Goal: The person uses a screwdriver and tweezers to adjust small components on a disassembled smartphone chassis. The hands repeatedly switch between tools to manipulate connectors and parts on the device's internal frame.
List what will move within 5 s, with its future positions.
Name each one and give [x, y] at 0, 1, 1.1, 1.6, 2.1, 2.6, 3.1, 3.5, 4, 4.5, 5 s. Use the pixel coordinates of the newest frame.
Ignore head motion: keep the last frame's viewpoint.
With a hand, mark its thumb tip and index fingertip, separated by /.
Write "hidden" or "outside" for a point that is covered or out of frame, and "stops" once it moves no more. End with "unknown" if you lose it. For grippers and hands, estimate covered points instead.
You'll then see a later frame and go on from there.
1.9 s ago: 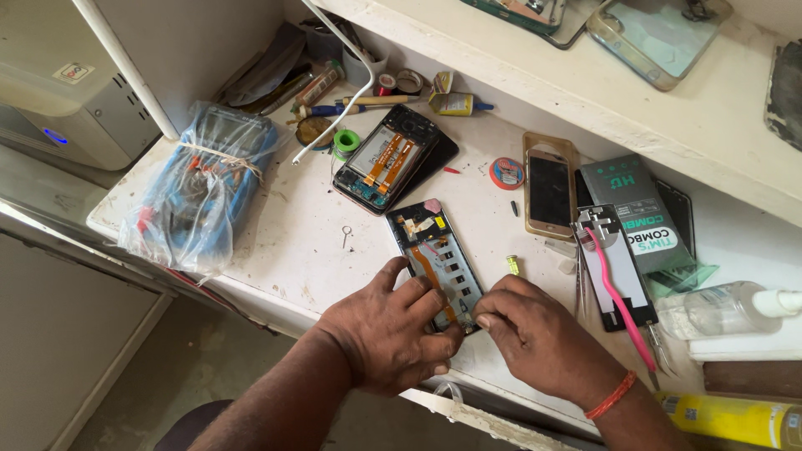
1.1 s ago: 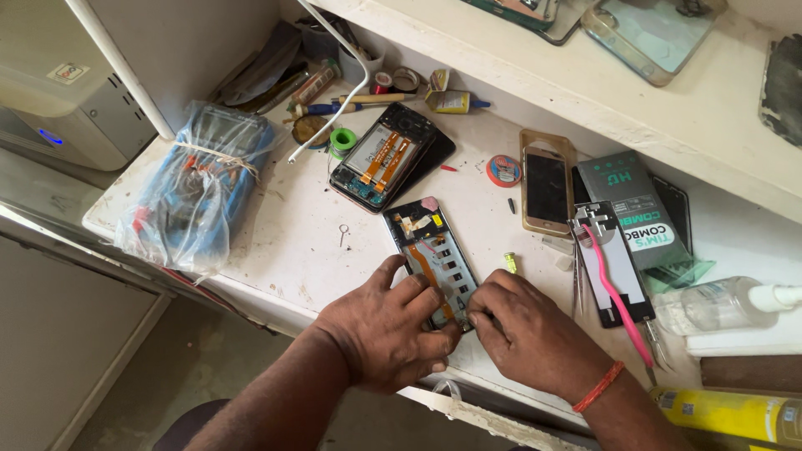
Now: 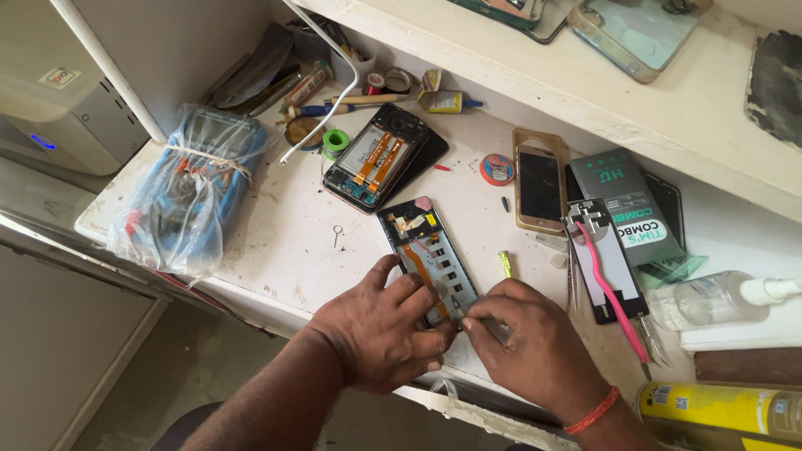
silver metal tweezers: [571, 276] [571, 276] [571, 276] [571, 276] [571, 276] [574, 271] [596, 283] [561, 314] [541, 318] [538, 316] [540, 323]
small metal craft blade: [495, 328] hidden hidden hidden hidden [554, 320] stops
right hand: [470, 326]/[473, 319] [472, 320]/[472, 313] [469, 318]/[470, 313] [473, 319]/[476, 310] [513, 303]/[501, 292] [565, 288]/[579, 293] [608, 299]/[596, 294] [515, 321]/[515, 302] [500, 321]/[503, 307] stops

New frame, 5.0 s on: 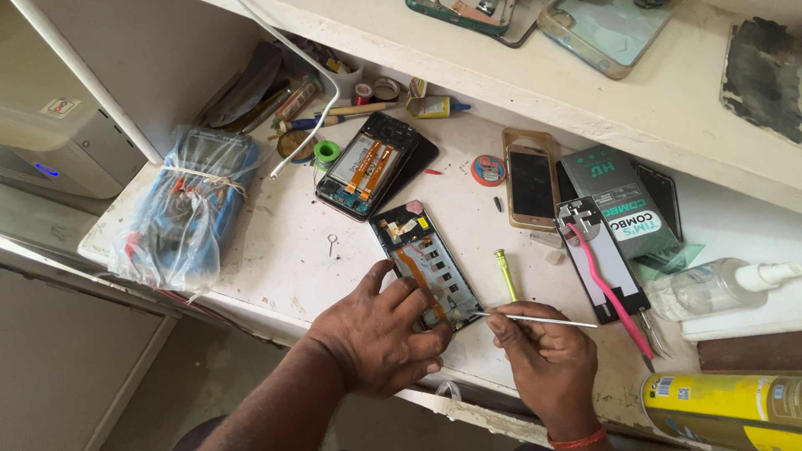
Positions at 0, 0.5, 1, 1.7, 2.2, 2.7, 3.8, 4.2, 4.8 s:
silver metal tweezers: [536, 319] [530, 318] [530, 321] [525, 331] [523, 336] [523, 333] [531, 340] [529, 349] [523, 356]
right hand: [495, 321]/[500, 306] [489, 321]/[494, 304] [491, 320]/[496, 305] [484, 324]/[489, 312] [482, 328]/[486, 314] [482, 326]/[488, 311] [491, 334]/[497, 318] [492, 341]/[497, 325] [487, 341]/[494, 329]

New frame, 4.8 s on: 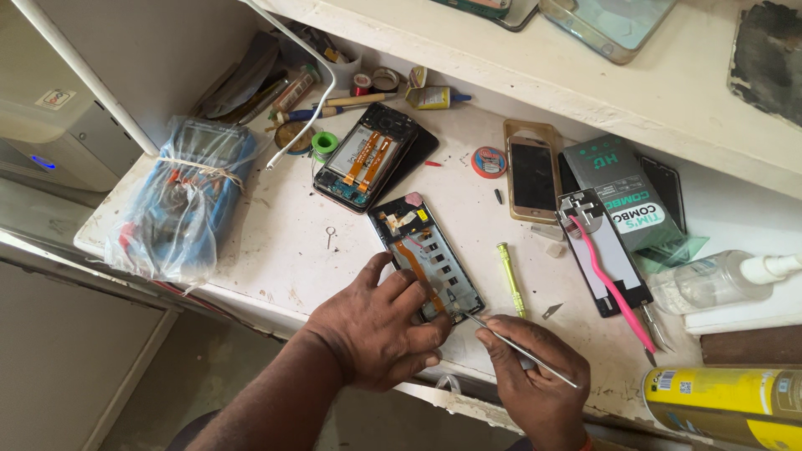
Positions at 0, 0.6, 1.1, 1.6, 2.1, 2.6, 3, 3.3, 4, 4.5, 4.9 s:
left hand: [430, 364]/[445, 324] [430, 364]/[452, 308] [430, 361]/[457, 307] [429, 362]/[453, 310] [429, 362]/[451, 312] [428, 362]/[447, 310] [428, 363]/[450, 319] stops

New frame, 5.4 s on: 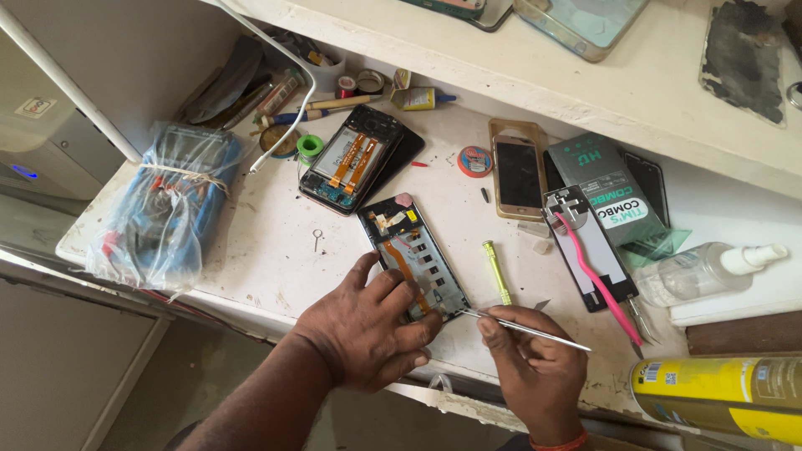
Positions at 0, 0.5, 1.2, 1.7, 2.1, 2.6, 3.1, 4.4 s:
silver metal tweezers: [526, 330] [516, 336] [527, 337] [527, 332] [530, 326] [533, 321] [535, 321] [438, 311]
left hand: [420, 363]/[436, 320] [420, 363]/[436, 319] [419, 364]/[433, 323] [419, 364]/[433, 320] [417, 365]/[436, 324] [417, 362]/[441, 311] [418, 359]/[440, 316] [411, 345]/[414, 314]
right hand: [488, 326]/[493, 310] [475, 328]/[480, 319] [490, 321]/[496, 310] [489, 322]/[492, 310] [491, 320]/[493, 308] [494, 317]/[496, 304] [494, 317]/[498, 302] [443, 334]/[455, 319]

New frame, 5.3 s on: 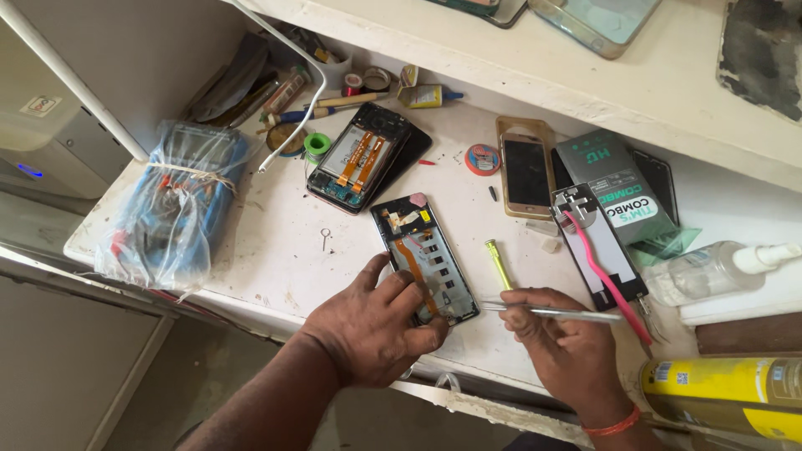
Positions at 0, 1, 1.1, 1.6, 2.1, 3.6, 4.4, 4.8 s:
silver metal tweezers: [551, 312] [533, 340] [533, 341] [540, 334] [524, 328] [526, 333] [521, 287] [530, 276]
right hand: [513, 313]/[507, 298] [493, 322]/[498, 304] [492, 322]/[497, 304] [501, 322]/[501, 307] [485, 326]/[481, 313] [486, 325]/[486, 310] [491, 295]/[484, 300] [501, 284]/[496, 288]

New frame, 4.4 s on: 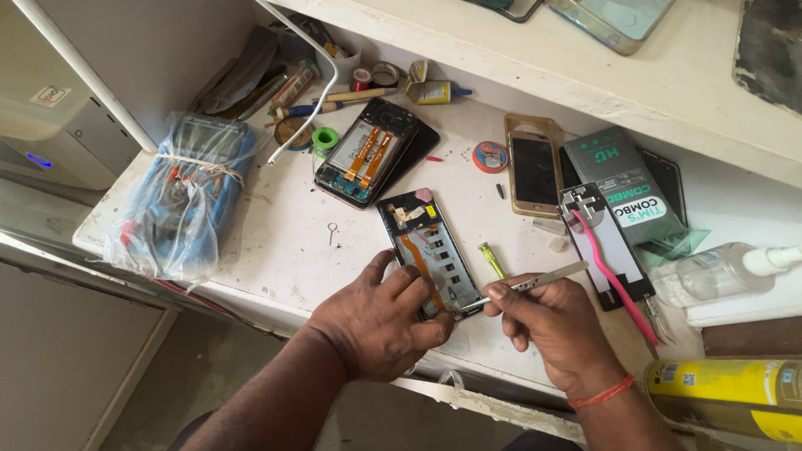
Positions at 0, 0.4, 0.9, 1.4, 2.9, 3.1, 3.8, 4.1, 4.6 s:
silver metal tweezers: [526, 286] [536, 275] [522, 279] [519, 279] [548, 243] [529, 242] stops
yellow-green precision screwdriver: [494, 263] [494, 263] [494, 263] [494, 263] [494, 263] [494, 263] [545, 259] [528, 270] [528, 262]
right hand: [496, 293]/[489, 298] [507, 282]/[501, 286] [493, 287]/[490, 295] [492, 288]/[488, 293] [544, 251]/[560, 257] [537, 256]/[552, 241] [526, 268]/[532, 251] [508, 283]/[577, 236] [503, 274]/[566, 226]

